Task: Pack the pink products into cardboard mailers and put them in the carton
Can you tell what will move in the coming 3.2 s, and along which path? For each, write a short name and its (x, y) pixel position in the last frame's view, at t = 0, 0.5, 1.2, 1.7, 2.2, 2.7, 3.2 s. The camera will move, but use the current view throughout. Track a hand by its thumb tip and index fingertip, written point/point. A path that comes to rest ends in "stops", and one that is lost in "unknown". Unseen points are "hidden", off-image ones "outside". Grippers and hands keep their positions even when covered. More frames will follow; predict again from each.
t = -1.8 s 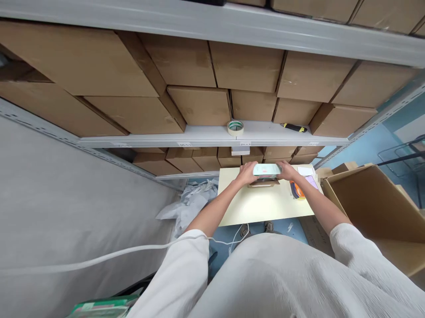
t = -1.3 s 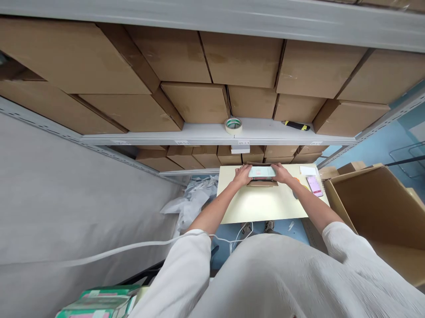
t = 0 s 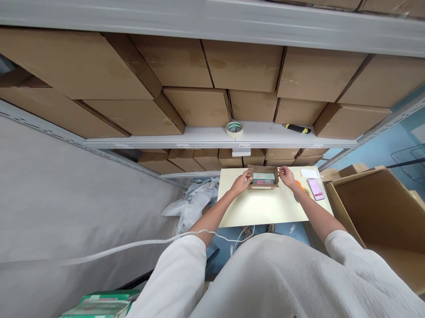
orange and blue tape dispenser: (300, 190) (300, 190) (300, 190) (300, 190) (302, 188) (304, 190) (296, 181)
left hand: (251, 178)/(251, 171) (256, 187)/(252, 176) (254, 178)/(248, 169) (254, 178)/(255, 171) (259, 184)/(260, 178) stops
right hand: (281, 172)/(279, 169) (274, 171)/(273, 164) (274, 175)/(273, 173) (275, 179)/(273, 173) (296, 187)/(295, 184) (295, 196)/(296, 195) (294, 187)/(294, 186)

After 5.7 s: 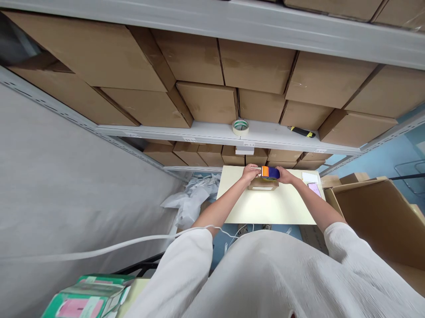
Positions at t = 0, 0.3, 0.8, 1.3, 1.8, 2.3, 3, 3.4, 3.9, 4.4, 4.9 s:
orange and blue tape dispenser: (270, 172) (267, 173) (267, 173) (268, 173) (269, 171) (264, 172) (265, 171) (264, 173) (275, 173) (297, 177) (285, 178)
left hand: (263, 171)/(257, 167) (259, 171)/(255, 167) (258, 172)/(252, 166) (253, 172)/(247, 164) (244, 175)/(238, 168) (244, 176)/(238, 170) (248, 179)/(245, 172) (256, 187)/(256, 169) stops
right hand: (276, 180)/(274, 173) (275, 180)/(274, 175) (275, 180)/(273, 175) (277, 180)/(276, 174) (277, 178)/(277, 172) (272, 178)/(272, 171) (271, 178)/(272, 171) (273, 178)/(270, 171) (285, 178)/(282, 174) (309, 182)/(304, 177) (293, 180)/(289, 174)

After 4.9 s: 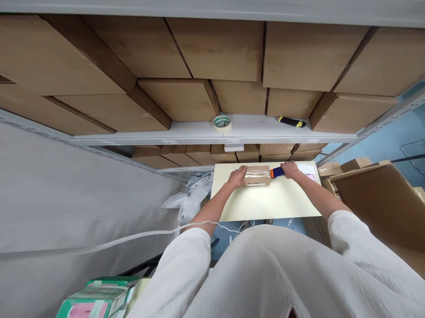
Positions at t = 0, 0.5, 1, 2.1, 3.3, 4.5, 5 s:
orange and blue tape dispenser: (278, 172) (276, 177) (292, 182) (292, 187) stops
left hand: (246, 184)/(247, 165) (246, 185)/(246, 165) (246, 185)/(246, 165) (250, 186)/(253, 172) (284, 184)/(288, 176) (306, 171)/(308, 166) (309, 168)/(309, 162)
right hand: (287, 174)/(282, 168) (282, 178)/(280, 174) (294, 182)/(295, 184) (265, 182)/(265, 177) (306, 181)/(306, 176) (315, 166)/(312, 161) (312, 166)/(310, 161)

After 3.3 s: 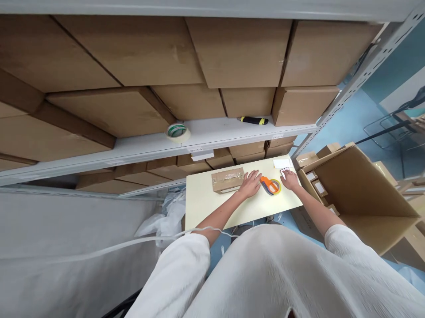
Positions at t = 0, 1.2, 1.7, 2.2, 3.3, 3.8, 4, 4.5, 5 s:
white shipping label: (282, 163) (283, 158) (284, 158) (281, 158) (280, 157) (281, 158) (280, 158) (275, 158) (263, 160)
left hand: (260, 184)/(263, 175) (281, 166)/(282, 161) (284, 163)/(283, 157) (282, 163)/(280, 156) (278, 163)/(278, 156) (273, 162)/(277, 161) (270, 161)/(274, 159) (264, 162)/(267, 159) (262, 163)/(263, 160)
right hand: (282, 176)/(282, 171) (289, 159)/(286, 155) (286, 160)/(284, 156) (284, 160)/(282, 156) (284, 160)/(282, 157) (293, 160)/(287, 159) (294, 161)/(289, 160) (294, 164)/(291, 163) (291, 167)/(288, 164)

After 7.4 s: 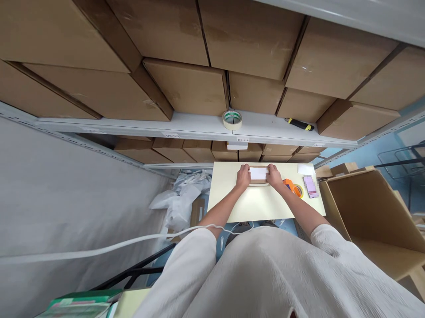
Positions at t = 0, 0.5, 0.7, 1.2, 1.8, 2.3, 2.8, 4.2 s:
small cardboard mailer: (258, 176) (258, 176) (258, 176) (258, 176) (260, 176) (285, 179) (354, 209) (348, 231)
white shipping label: (258, 173) (257, 173) (258, 174) (257, 174) (260, 175) (288, 178) (358, 210) (352, 232)
left hand: (249, 173)/(250, 170) (252, 179)/(259, 174) (254, 184)/(258, 173) (250, 186)/(251, 170) (252, 187)/(249, 169) (276, 187)/(280, 171) (345, 215)/(355, 202) (346, 221)/(346, 214)
right hand: (269, 174)/(266, 169) (261, 177)/(259, 173) (256, 183)/(258, 171) (259, 183)/(265, 170) (269, 187)/(276, 171) (290, 196)/(306, 175) (355, 230)/(371, 212) (353, 246)/(360, 236)

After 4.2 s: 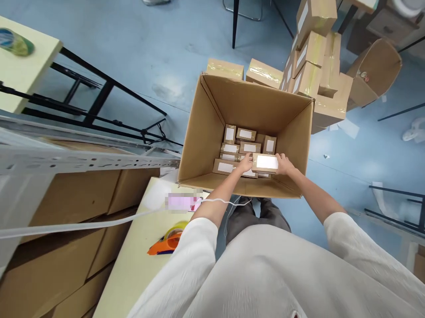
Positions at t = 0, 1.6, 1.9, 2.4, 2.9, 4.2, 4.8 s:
orange and blue tape dispenser: (169, 240) (169, 240) (169, 240) (169, 240) (169, 240) (173, 240) outside
left hand: (254, 164)/(251, 152) (250, 168)/(252, 164) (252, 164)/(254, 160) (248, 168)/(250, 161) (245, 178)/(247, 168) (155, 306)/(152, 290) (143, 316)/(139, 303)
right hand: (276, 175)/(274, 156) (263, 169)/(269, 167) (268, 169)/(269, 164) (268, 165)/(267, 162) (273, 168)/(269, 165) (177, 260)/(176, 248) outside

